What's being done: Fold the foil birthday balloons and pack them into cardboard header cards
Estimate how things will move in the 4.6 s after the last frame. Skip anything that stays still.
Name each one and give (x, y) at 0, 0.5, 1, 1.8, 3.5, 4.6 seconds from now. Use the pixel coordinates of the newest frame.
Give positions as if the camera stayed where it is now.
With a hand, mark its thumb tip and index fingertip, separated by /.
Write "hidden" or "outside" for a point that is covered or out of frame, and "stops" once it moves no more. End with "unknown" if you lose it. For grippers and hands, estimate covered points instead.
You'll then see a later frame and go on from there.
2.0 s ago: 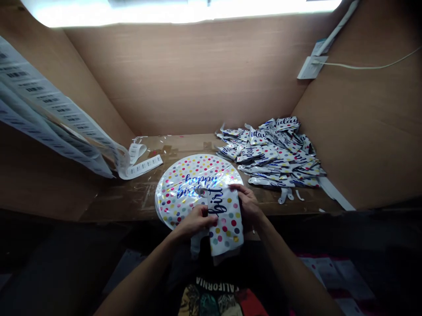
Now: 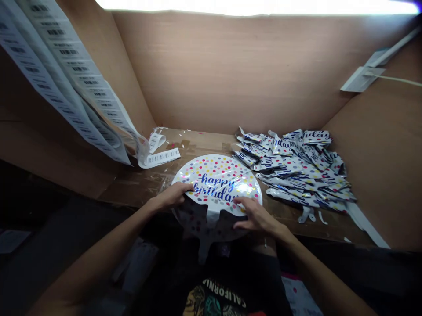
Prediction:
polka-dot foil birthday balloon: (215, 190) (220, 176) (230, 182) (277, 197) (247, 231) (240, 222)
left hand: (185, 199)/(195, 196) (197, 159)/(196, 157) (198, 174)/(193, 166) (217, 194)/(218, 197) (228, 204)/(225, 204) (236, 208)/(232, 213)
right hand: (237, 221)/(234, 207) (248, 179)/(250, 184) (266, 186)/(267, 189) (278, 194)/(273, 182) unknown

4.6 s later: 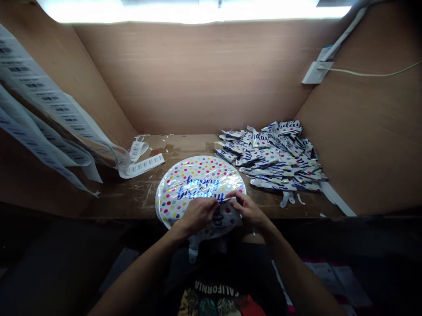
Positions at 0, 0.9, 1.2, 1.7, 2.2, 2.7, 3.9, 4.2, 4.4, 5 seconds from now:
polka-dot foil birthday balloon: (218, 215) (230, 150) (233, 150) stops
polka-dot foil birthday balloon: (198, 186) (198, 186) (194, 188) (188, 194) (187, 196) (193, 183) (209, 185) (215, 197) (220, 186) (210, 198)
left hand: (219, 203)/(216, 209) (198, 229)/(199, 215) (201, 211)/(197, 215) (201, 202)/(195, 209) (186, 218)/(190, 221) (181, 185)/(177, 172) (186, 181)/(183, 176) (201, 193)/(198, 186) (198, 183)/(198, 185) (183, 205)/(180, 209)
right hand: (231, 199)/(227, 199) (226, 144)/(230, 143) (224, 158)/(226, 152) (209, 217)/(207, 217) (221, 176)/(226, 181) (217, 172)/(218, 175) (247, 196)/(250, 199) (251, 202)/(256, 201) (248, 182)/(253, 162) (240, 205)/(242, 210)

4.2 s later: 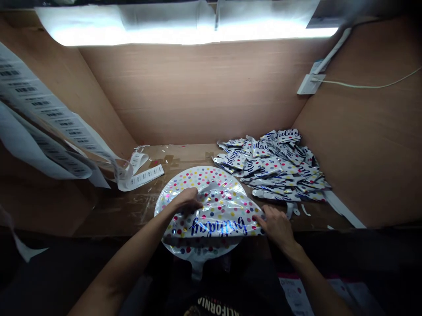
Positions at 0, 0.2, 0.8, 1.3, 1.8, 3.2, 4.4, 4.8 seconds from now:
polka-dot foil birthday balloon: (218, 215) (218, 203) (212, 214) (215, 218) (224, 232) (232, 163) hidden hidden
polka-dot foil birthday balloon: (198, 246) (198, 246) (198, 246) (198, 246) (198, 246) (198, 246) (203, 190) (215, 196)
left hand: (202, 206)/(199, 199) (199, 196)/(199, 199) (183, 219)/(181, 224) (215, 212)/(211, 213) (211, 219)/(210, 220) (196, 223)/(191, 228) (196, 194)/(196, 188) (194, 193)/(189, 183)
right hand: (255, 215)/(260, 213) (251, 194)/(255, 173) (244, 218)/(246, 224) (250, 214)/(254, 213) (230, 216)/(230, 216) (238, 155)/(239, 160) (221, 175)/(226, 178) (244, 191)/(247, 194)

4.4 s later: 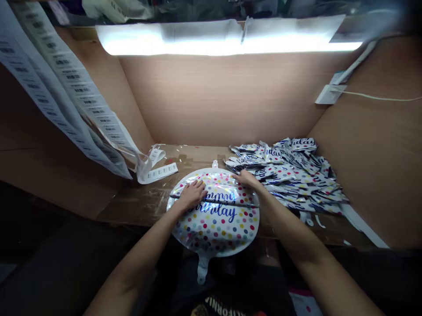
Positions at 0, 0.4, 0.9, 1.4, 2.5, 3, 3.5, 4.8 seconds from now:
polka-dot foil birthday balloon: (216, 188) (228, 194) (245, 216) (245, 219) (224, 212) (249, 215) (249, 231) (257, 150)
left hand: (208, 192)/(208, 187) (205, 191)/(201, 182) (225, 201)/(216, 193) (210, 199)/(208, 200) (213, 207)/(211, 200) (228, 209)/(227, 206) (219, 208)/(221, 209) (204, 235)/(214, 221)
right hand: (232, 176)/(238, 180) (255, 194)/(257, 197) (281, 226)/(284, 231) (242, 208)/(234, 185) (242, 214)/(248, 217) (242, 210)/(236, 205) (237, 205)/(243, 209) (261, 145)/(262, 147)

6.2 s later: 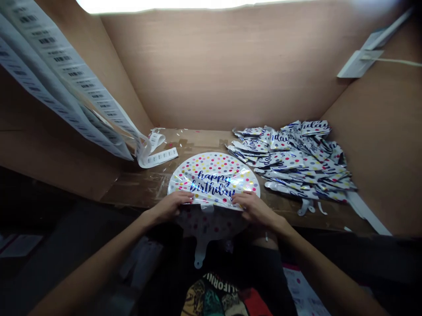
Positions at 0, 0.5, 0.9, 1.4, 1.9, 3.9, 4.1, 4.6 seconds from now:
polka-dot foil birthday balloon: (214, 186) (211, 174) (216, 171) (238, 201) (251, 206) (250, 223) (243, 220) (240, 227)
left hand: (182, 210)/(196, 205) (187, 162)/(186, 169) (200, 174)/(199, 166) (220, 181)/(212, 169) (218, 184)/(222, 171) (221, 193)/(220, 193) (228, 205)/(228, 205) (220, 214)/(220, 215)
right hand: (240, 211)/(231, 207) (246, 172)/(247, 180) (247, 174)/(249, 176) (275, 207)/(275, 210) (246, 191)/(244, 166) (241, 197)/(240, 199) (243, 192)/(240, 192) (240, 211)/(239, 210)

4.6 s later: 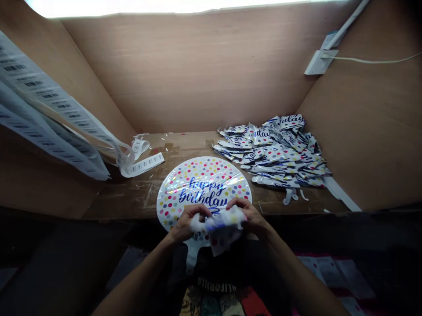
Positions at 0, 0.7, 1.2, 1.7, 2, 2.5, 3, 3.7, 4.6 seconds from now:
polka-dot foil birthday balloon: (222, 226) (213, 172) (234, 148) hidden hidden hidden hidden hidden hidden
polka-dot foil birthday balloon: (203, 195) (203, 195) (199, 194) (198, 194) (198, 190) (202, 180) (215, 182) (237, 211) (223, 203)
left hand: (209, 215)/(209, 217) (189, 186)/(190, 188) (195, 213)/(192, 216) (195, 210)/(195, 203) (184, 190)/(186, 190) (174, 178)/(172, 180) (193, 180)/(190, 170) (218, 195)/(212, 191) (195, 201)/(195, 205)
right hand: (229, 210)/(228, 209) (224, 159)/(223, 164) (229, 152)/(233, 150) (217, 204)/(225, 211) (222, 203)/(222, 193) (240, 177)/(241, 185) (249, 185)/(252, 189) (267, 205)/(271, 204) (244, 200)/(244, 202)

